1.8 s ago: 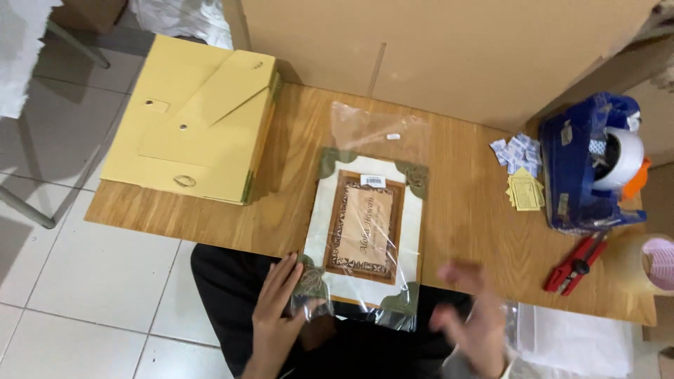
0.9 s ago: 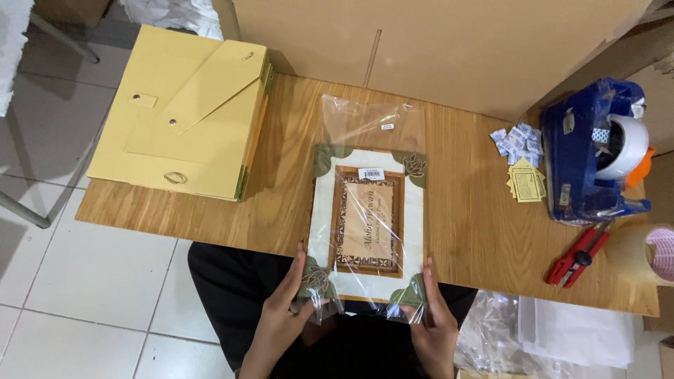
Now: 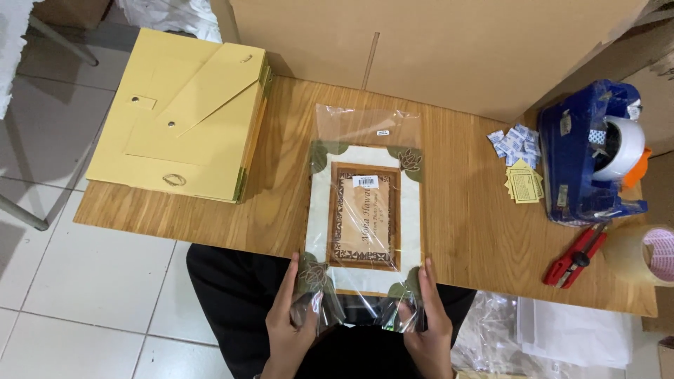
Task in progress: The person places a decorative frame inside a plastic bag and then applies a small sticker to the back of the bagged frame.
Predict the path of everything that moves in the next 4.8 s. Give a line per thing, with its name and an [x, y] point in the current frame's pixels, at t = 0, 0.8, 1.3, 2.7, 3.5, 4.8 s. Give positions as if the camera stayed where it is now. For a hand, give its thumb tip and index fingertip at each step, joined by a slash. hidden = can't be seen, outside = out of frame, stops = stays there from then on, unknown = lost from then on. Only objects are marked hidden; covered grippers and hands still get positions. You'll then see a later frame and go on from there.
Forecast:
decorative picture frame with green corners: [364, 218] [365, 217] [364, 211] [364, 210] [361, 202] [362, 202]
left hand: [311, 300]/[292, 263] [323, 301]/[294, 263] [328, 302]/[295, 269] [317, 289]/[299, 230] [316, 292]/[292, 244] [318, 272]/[299, 218]
right hand: [401, 303]/[423, 270] [399, 297]/[416, 274] [394, 299]/[414, 278] [403, 293]/[421, 253] [405, 297]/[417, 268] [401, 280]/[413, 236]

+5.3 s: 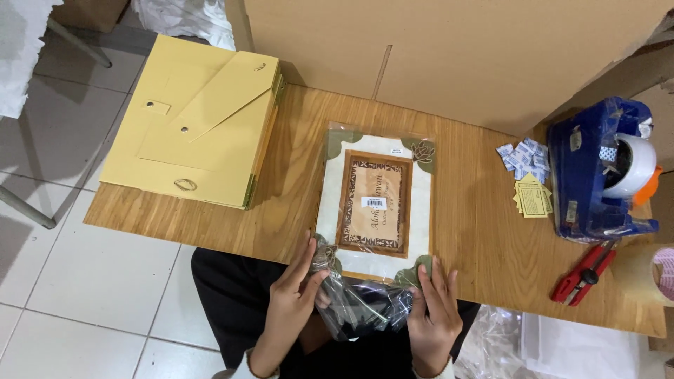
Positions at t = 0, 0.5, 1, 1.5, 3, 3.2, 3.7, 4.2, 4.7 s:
decorative picture frame with green corners: [376, 204] [379, 201] [378, 200] [379, 194] [383, 190] [383, 190] [379, 177] [378, 168] [377, 165]
clear plastic bag: [374, 227] [376, 232] [376, 227] [377, 222] [382, 226] [383, 230] [379, 216] [378, 207] [376, 207]
left hand: [326, 278]/[313, 241] [325, 287]/[310, 226] [331, 275]/[315, 222] [328, 268]/[316, 231] [316, 347]/[336, 328] [313, 280]/[331, 266] [357, 188]/[362, 167] [356, 128]/[359, 117] [355, 132]/[352, 111]
right hand: [414, 283]/[423, 268] [431, 291]/[435, 247] [409, 277]/[427, 238] [412, 271]/[423, 253] [411, 346]/[405, 315] [432, 316]/[419, 289] [379, 216]/[385, 182] [385, 188]/[372, 163] [367, 293]/[348, 234]

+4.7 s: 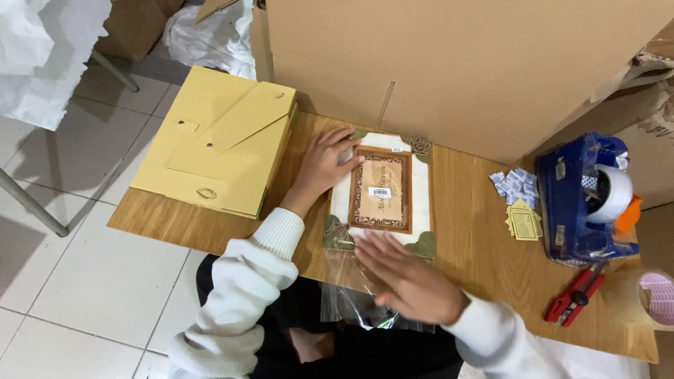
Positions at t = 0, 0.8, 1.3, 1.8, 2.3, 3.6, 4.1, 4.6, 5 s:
left hand: [362, 159]/[360, 141] [354, 154]/[360, 142] [353, 153]/[359, 142] [353, 153]/[360, 142] [353, 153]/[358, 143] [352, 151]/[359, 135] [341, 339]/[319, 284] [338, 331]/[319, 292] [339, 328]/[323, 297]
right hand: [370, 306]/[354, 249] [346, 315]/[347, 280] [364, 307]/[360, 278] [373, 305]/[377, 293] [357, 311]/[350, 307] [367, 337]/[353, 327] [342, 325]/[349, 301] [355, 322]/[359, 306] [364, 311]/[365, 311]

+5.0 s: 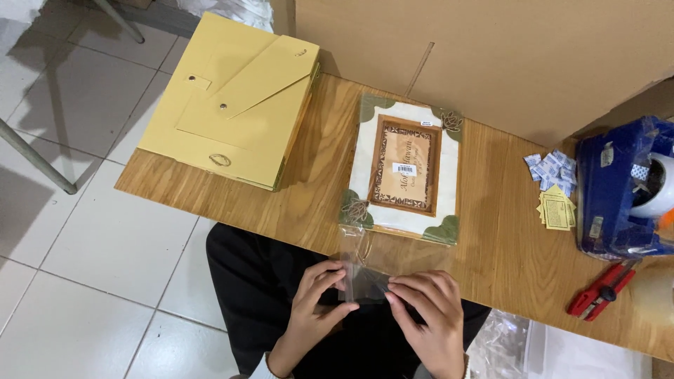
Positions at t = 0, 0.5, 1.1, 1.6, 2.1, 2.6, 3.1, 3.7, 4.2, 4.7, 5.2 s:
left hand: [357, 305]/[343, 274] [360, 297]/[331, 258] [356, 280]/[343, 258] [343, 276]/[355, 260] [339, 276]/[363, 258] [335, 284]/[353, 252] [336, 274]/[361, 253] [341, 273]/[359, 255] [334, 280]/[358, 264] [354, 278]/[350, 274] [357, 303]/[355, 299]
right hand: [388, 292]/[388, 292] [383, 296]/[387, 274] [410, 278]/[408, 273] [382, 291]/[374, 288] [370, 298]/[371, 287] [340, 306]/[334, 290] [541, 225]/[563, 203] [404, 308]/[405, 276] [375, 303]/[378, 289] [367, 238]/[362, 207] [377, 242]/[373, 214]

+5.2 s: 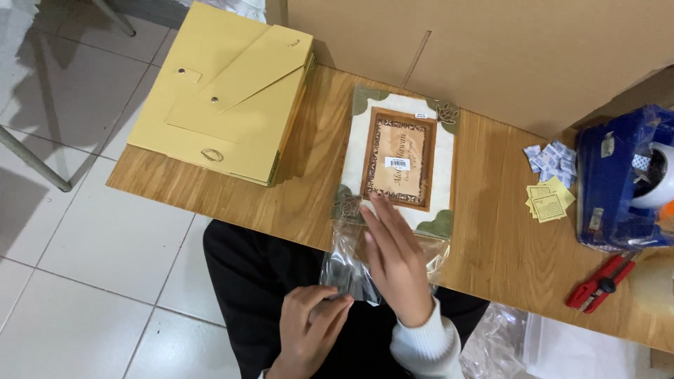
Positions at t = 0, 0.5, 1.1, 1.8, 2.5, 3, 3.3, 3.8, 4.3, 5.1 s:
decorative picture frame with green corners: [400, 159] [400, 159] [400, 159] [400, 159] [400, 159] [396, 168] [395, 167] [396, 167] [419, 180] [334, 213]
clear plastic bag: [395, 195] [393, 195] [394, 195] [393, 196] [391, 203] [391, 207] [390, 205] [390, 205] [417, 224] [336, 252]
left hand: [348, 299]/[345, 296] [347, 281]/[356, 260] [329, 275]/[357, 255] [305, 275]/[325, 273] [297, 262]/[302, 256] [379, 202]/[382, 166] [381, 241]/[380, 167] [342, 237]/[332, 195] [357, 267]/[349, 220] [248, 241]/[313, 228]
right hand: [368, 237]/[362, 209] [390, 284]/[378, 272] [400, 293]/[399, 282] [456, 301]/[436, 300] [475, 297]/[448, 311] [409, 198]/[415, 166] [407, 198]/[414, 166] [457, 228]/[456, 212] [480, 271]/[505, 238] [350, 354]/[334, 317]

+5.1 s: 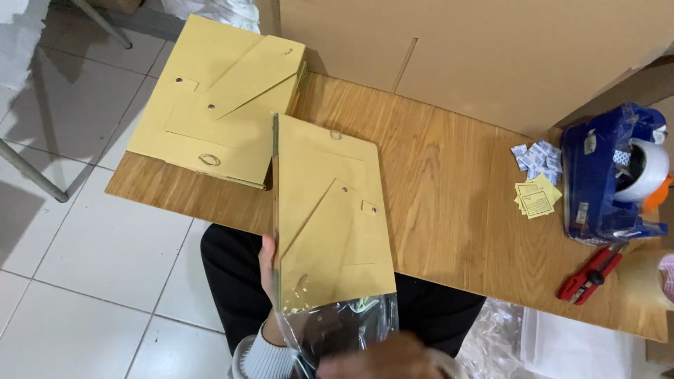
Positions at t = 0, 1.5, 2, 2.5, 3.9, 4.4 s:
decorative picture frame with green corners: [332, 213] [353, 215] [364, 210] [384, 197] [391, 191] [399, 186]
clear plastic bag: [335, 251] [354, 252] [366, 248] [386, 240] [393, 224] [398, 223]
small yellow label: [536, 203] [536, 203] [545, 204] [511, 235] outside [408, 303]
left hand: [249, 242]/[312, 228] [288, 229]/[321, 218] [301, 227]/[326, 217] [329, 212]/[319, 184] [414, 316]/[407, 314] [427, 324]/[424, 325]
right hand: [351, 343]/[336, 308] [523, 233]/[525, 229] [548, 210]/[545, 202] [529, 244]/[535, 238] outside/[411, 373] [415, 317]/[411, 298]

